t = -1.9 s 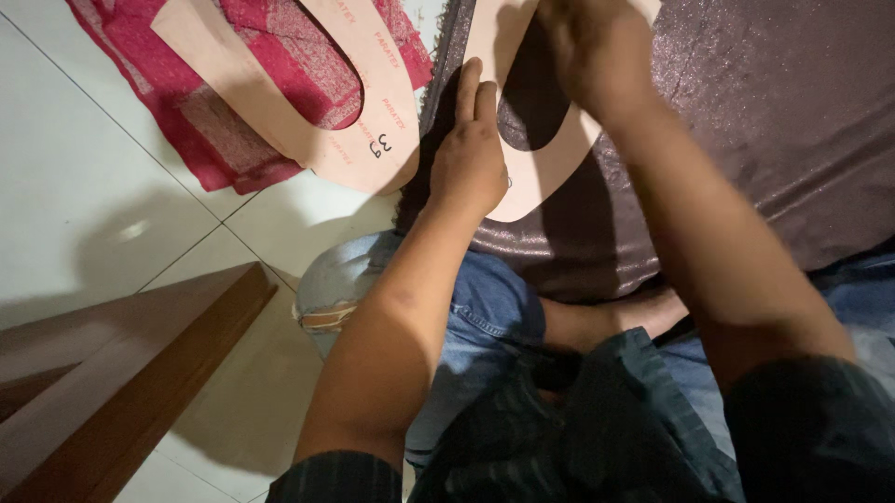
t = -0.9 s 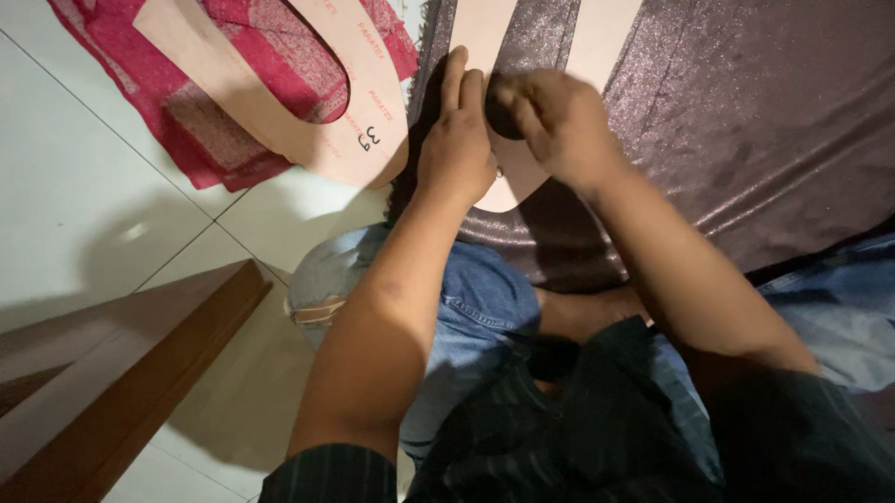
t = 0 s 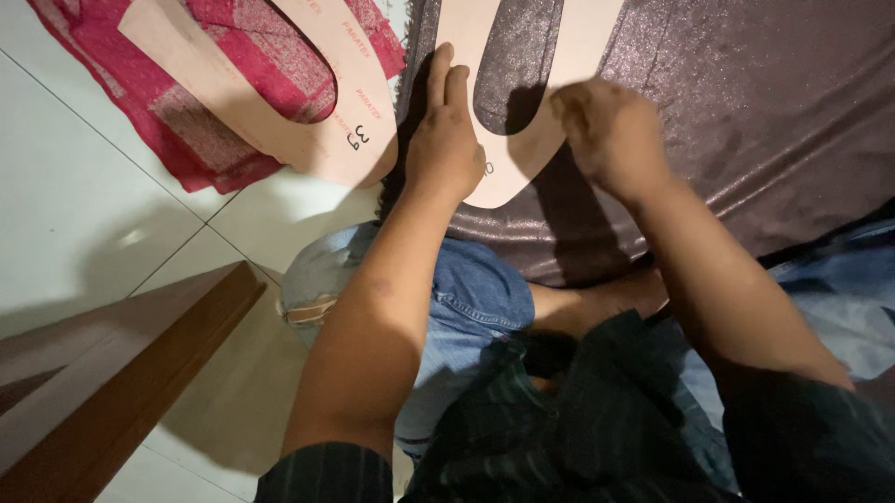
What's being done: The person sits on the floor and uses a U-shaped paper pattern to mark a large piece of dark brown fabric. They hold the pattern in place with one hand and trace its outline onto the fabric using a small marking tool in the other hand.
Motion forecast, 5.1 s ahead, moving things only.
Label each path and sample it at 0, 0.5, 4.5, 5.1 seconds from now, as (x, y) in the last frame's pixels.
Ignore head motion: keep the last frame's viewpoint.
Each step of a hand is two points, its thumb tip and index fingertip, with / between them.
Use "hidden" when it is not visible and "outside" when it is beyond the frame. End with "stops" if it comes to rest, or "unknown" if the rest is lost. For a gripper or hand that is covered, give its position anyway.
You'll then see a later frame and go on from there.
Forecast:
small thin marking tool: (565, 103) hidden (620, 27) (598, 80)
right hand: (569, 97)/(561, 101) (529, 150)/(527, 139) (656, 7)/(646, 16) (619, 69)/(614, 72)

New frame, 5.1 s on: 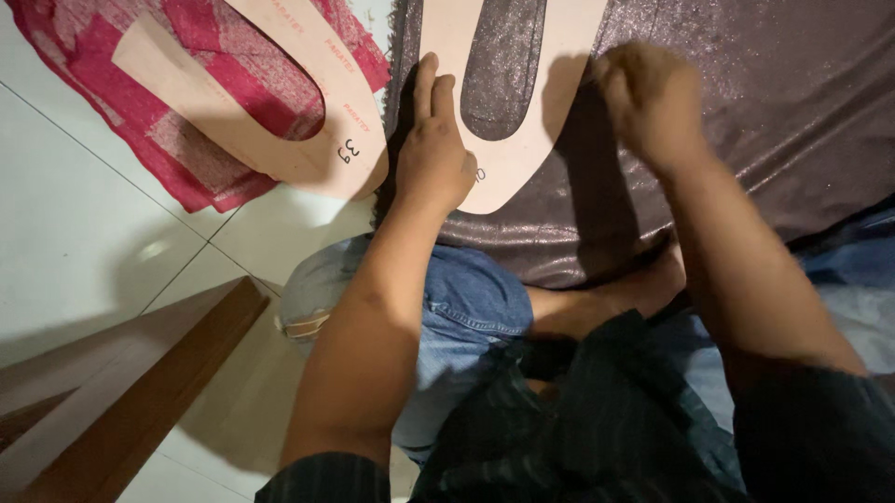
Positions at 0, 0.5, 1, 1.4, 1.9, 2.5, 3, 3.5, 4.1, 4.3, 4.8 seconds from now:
small thin marking tool: (593, 75) (582, 101) (571, 126) (562, 147) hidden hidden hidden hidden (595, 55) hidden hidden
right hand: (614, 63)/(609, 67) (572, 163)/(572, 159) (587, 123)/(583, 120) (559, 165)/(556, 154) (537, 191)/(532, 178) (484, 225)/(481, 209) (467, 218)/(460, 202) (467, 217)/(461, 202) (605, 73)/(602, 67) (553, 185)/(552, 177) (630, 14)/(619, 23)

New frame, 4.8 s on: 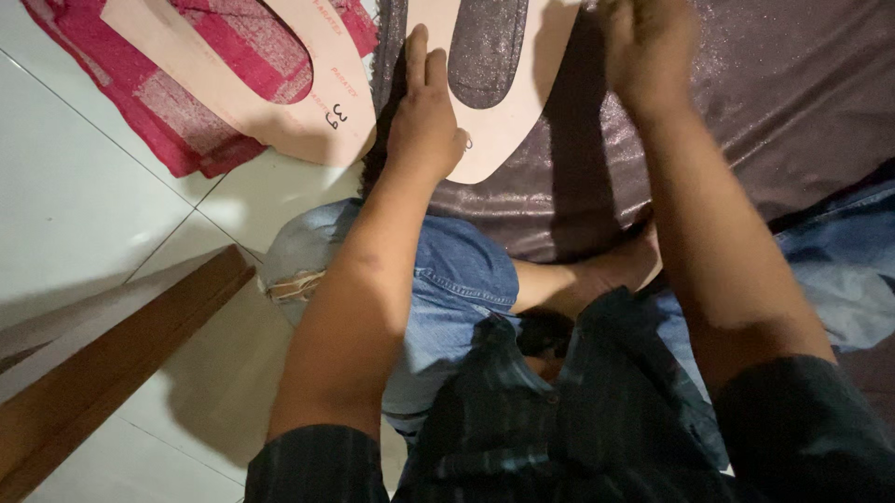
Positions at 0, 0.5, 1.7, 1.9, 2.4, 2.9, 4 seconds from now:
left hand: (459, 133)/(437, 57) (479, 132)/(437, 55) (535, 146)/(515, 112) (539, 147)/(521, 113) (544, 151)/(526, 117) stops
right hand: outside/(607, 8) (607, 29)/(596, 28) (449, 155)/(449, 149) (458, 138)/(437, 119) (445, 109)/(440, 97) (432, 88)/(430, 80) unknown

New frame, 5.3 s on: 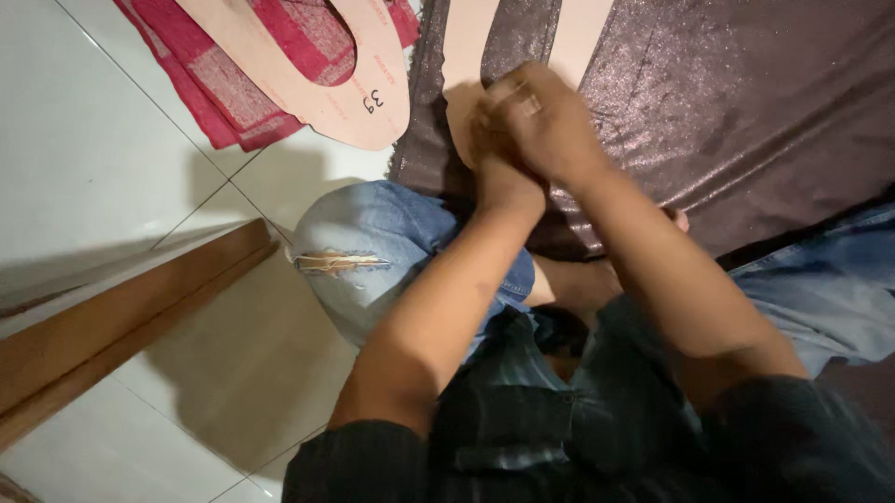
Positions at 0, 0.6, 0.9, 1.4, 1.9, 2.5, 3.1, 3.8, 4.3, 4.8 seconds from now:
U-shaped paper pattern marked 40: (466, 101) (497, 112) (599, 208) (643, 185) (660, 202) (736, 166) (668, 170) stops
small thin marking tool: hidden hidden hidden hidden hidden hidden hidden hidden (667, 212) (675, 250)
large dark brown fabric: (692, 98) (692, 98) (692, 98) (692, 98) (692, 98) (692, 98) (692, 98) (692, 98) (707, 10) (705, 0)
left hand: (517, 132)/(522, 119) (465, 82)/(460, 93) (540, 185)/(536, 186) (687, 358)/(703, 342) outside (390, 87)/(375, 105) (353, 56)/(337, 59) (348, 59)/(317, 64) outside outside
right hand: (514, 99)/(510, 96) (534, 144)/(527, 128) (667, 140)/(665, 125) (712, 136)/(714, 140) (732, 132)/(731, 131) (799, 122)/(811, 110) (663, 200)/(720, 159) (668, 203)/(713, 169) (654, 227)/(663, 211) (648, 265)/(656, 271)

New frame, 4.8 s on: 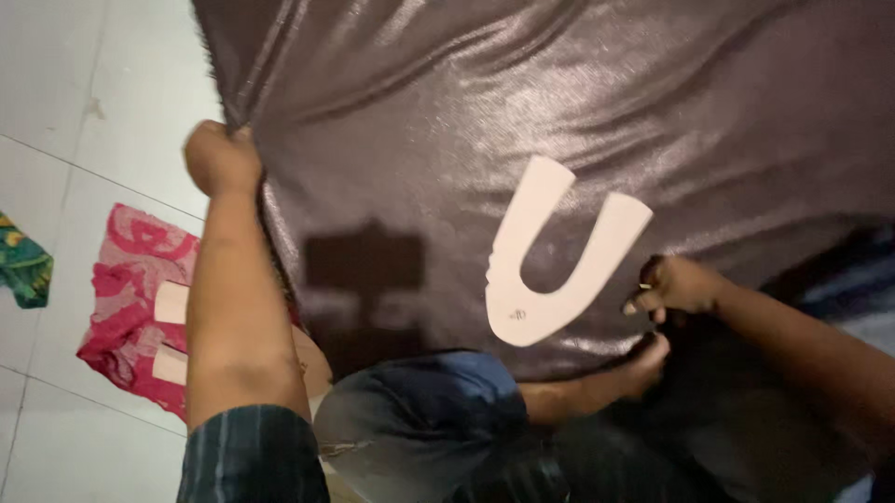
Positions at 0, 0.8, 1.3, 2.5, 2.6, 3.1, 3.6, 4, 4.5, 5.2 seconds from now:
U-shaped paper pattern marked 40: (531, 305) (505, 268) (489, 246) (533, 250) (535, 252) (653, 179) (544, 242) (527, 244) (524, 247) (517, 251)
small thin marking tool: (645, 285) (607, 233) (685, 182) (612, 213) (613, 216) (606, 208) (600, 200) (594, 193) (586, 193) (582, 197)
large dark brown fabric: (503, 147) (532, 223) stops
left hand: (251, 125)/(236, 137) (517, 324)/(522, 281) (526, 334)/(537, 322) (509, 259)/(509, 237) (507, 258)/(506, 240) (527, 314)/(521, 270) (503, 317)/(502, 307) (471, 252)/(446, 214) (461, 249)/(454, 214) (445, 246)/(447, 214)
right hand: (626, 312)/(641, 309) (591, 239)/(590, 241) (679, 174)/(673, 162) (580, 225)/(592, 224) (594, 224)/(604, 218) (703, 174)/(707, 172) (594, 209)/(598, 205) (569, 211)/(576, 201) (566, 215)/(576, 180) (568, 215)/(573, 182)

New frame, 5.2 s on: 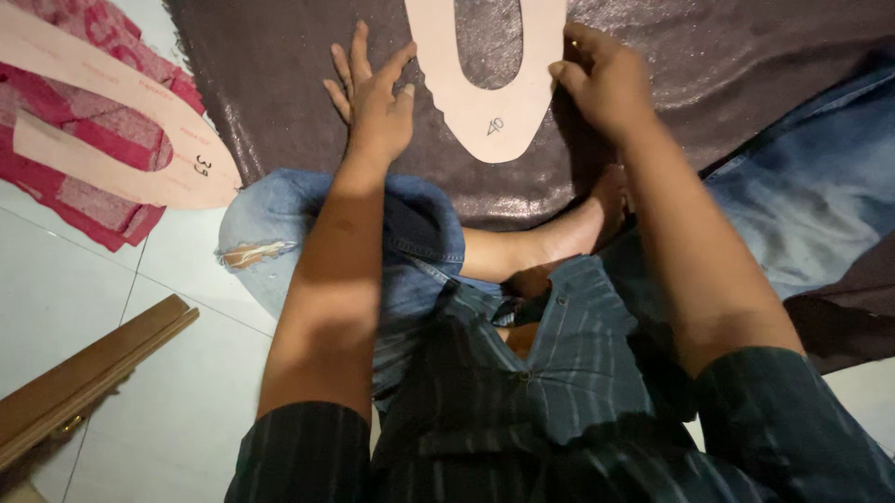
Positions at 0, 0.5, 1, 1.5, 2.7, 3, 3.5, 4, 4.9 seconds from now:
U-shaped paper pattern marked 40: (491, 106) (506, 108) (524, 111) (517, 110) (511, 106) (512, 107) (505, 107) stops
small thin marking tool: (578, 49) (604, 44) (636, 46) (628, 43) (620, 42) (622, 44) (620, 45) stops
left hand: (409, 93)/(415, 50) (423, 90)/(432, 51) (435, 91)/(450, 54) (428, 89)/(445, 57) (427, 85)/(439, 52) (428, 86)/(440, 52) (422, 87)/(433, 55) stops
right hand: (556, 71)/(570, 28) (583, 62)/(589, 29) (610, 59)/(607, 30) (603, 58)/(596, 28) (595, 59)/(589, 22) (596, 59)/(590, 22) (594, 57)/(584, 34) stops

